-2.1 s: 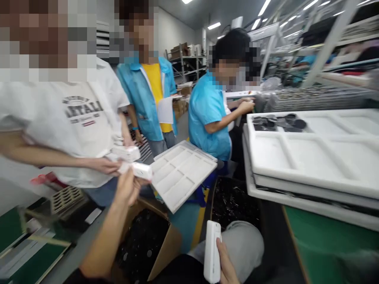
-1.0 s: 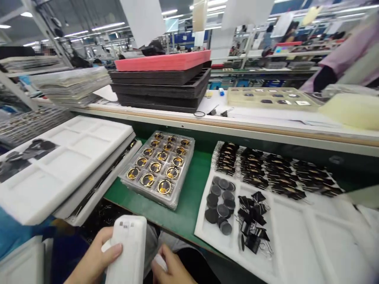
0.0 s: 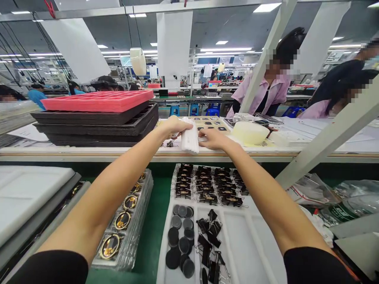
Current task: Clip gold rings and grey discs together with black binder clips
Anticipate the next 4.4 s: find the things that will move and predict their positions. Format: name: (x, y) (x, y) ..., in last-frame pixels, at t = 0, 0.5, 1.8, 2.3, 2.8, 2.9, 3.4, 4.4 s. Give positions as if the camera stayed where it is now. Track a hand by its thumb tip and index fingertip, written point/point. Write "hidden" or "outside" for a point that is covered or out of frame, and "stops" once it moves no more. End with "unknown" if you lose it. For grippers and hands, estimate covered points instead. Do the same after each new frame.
white power bank: (189, 136) (187, 142) (184, 146) stops
white USB wall charger: (200, 163) (202, 138) hidden hidden hidden hidden hidden hidden
white USB cable: hidden hidden (152, 269) outside outside outside outside outside
left hand: (193, 129)/(185, 128) (187, 136)/(187, 132) outside/(146, 253) unknown

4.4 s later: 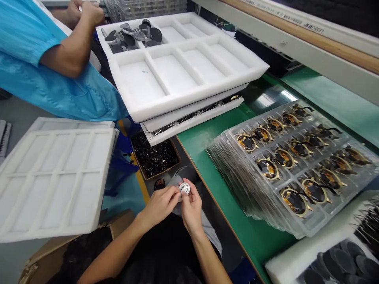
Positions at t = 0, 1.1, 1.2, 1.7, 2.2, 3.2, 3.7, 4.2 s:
white USB cable: (184, 189) (178, 206) (181, 200) (185, 204) (193, 211) (181, 213) (193, 222) (214, 224)
left hand: (178, 195)/(177, 200) (171, 207)/(169, 213) (173, 206)/(173, 210) (180, 207)/(173, 215) (186, 211)/(177, 218) (182, 220)/(167, 229) (186, 216)/(166, 231) unknown
right hand: (181, 190)/(182, 181) (178, 202)/(176, 190) (179, 201)/(177, 189) (186, 209)/(181, 202) (195, 214)/(188, 216) (177, 209)/(175, 217) (199, 205)/(179, 222) (221, 231)/(204, 211)

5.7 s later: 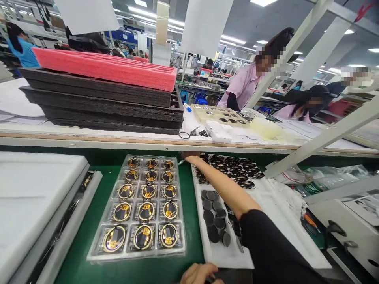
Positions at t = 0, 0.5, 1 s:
right hand: (180, 152)/(182, 148) (184, 151)/(190, 156) (210, 213)/(198, 211)

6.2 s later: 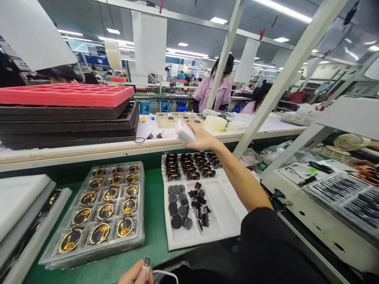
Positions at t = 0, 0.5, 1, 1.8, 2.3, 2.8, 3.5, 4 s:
white power bank: (185, 132) (185, 247) (180, 242) (188, 236) (188, 244) (183, 250) (184, 242) (180, 250)
white USB wall charger: hidden (174, 265) (168, 251) (165, 227) (165, 237) (162, 238) (161, 236) (156, 244)
right hand: (184, 146)/(183, 128) outside/(172, 264) (172, 265)/(163, 248) (193, 242)/(171, 212) (193, 272)/(169, 234) (185, 280)/(163, 234) (187, 244)/(169, 220) (181, 257)/(160, 231)

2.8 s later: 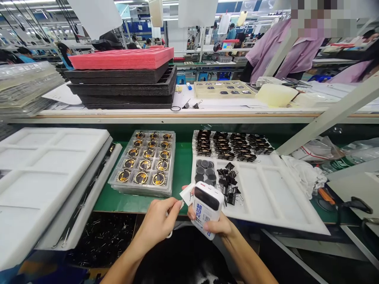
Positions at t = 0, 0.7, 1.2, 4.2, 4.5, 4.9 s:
white power bank: (207, 209) (207, 203) (201, 208) (235, 190) (268, 209) (264, 195)
white USB wall charger: (188, 194) (187, 193) (183, 196) (217, 174) (257, 180) (266, 174)
white USB cable: (171, 232) (134, 218) (130, 210) (172, 166) (211, 167) (239, 162)
left hand: (179, 201)/(175, 218) (177, 207)/(181, 200) (175, 210)/(177, 202) (190, 215)/(204, 193) (218, 197)/(233, 192) (236, 182)/(248, 184)
right hand: (206, 230)/(189, 192) (212, 206)/(196, 183) (205, 213)/(187, 189) (227, 188)/(225, 171) (236, 212)/(258, 186) (245, 201)/(259, 177)

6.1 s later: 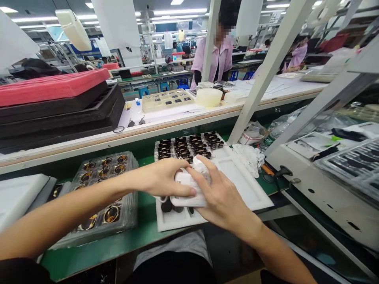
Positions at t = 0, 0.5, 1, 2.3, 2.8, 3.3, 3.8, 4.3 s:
white power bank: (188, 189) (177, 98) (177, 102) (207, 38) (207, 38) (207, 38) (207, 38) (184, 90)
white USB wall charger: (201, 167) (265, 133) (235, 121) (236, 86) hidden hidden hidden (242, 78)
white USB cable: (162, 198) (192, 159) (198, 167) (200, 138) (199, 131) (187, 131) (174, 131) (174, 131)
left hand: (197, 194)/(190, 182) (172, 98)/(172, 101) (175, 100)/(171, 105) (239, 80)/(231, 83) (251, 77)/(242, 82) unknown
right hand: (198, 196)/(187, 169) (272, 128)/(277, 120) (235, 106)/(227, 112) (224, 134)/(223, 139) (225, 158)/(222, 163) (226, 156)/(223, 161) (232, 150)/(229, 158) (219, 161)/(216, 167)

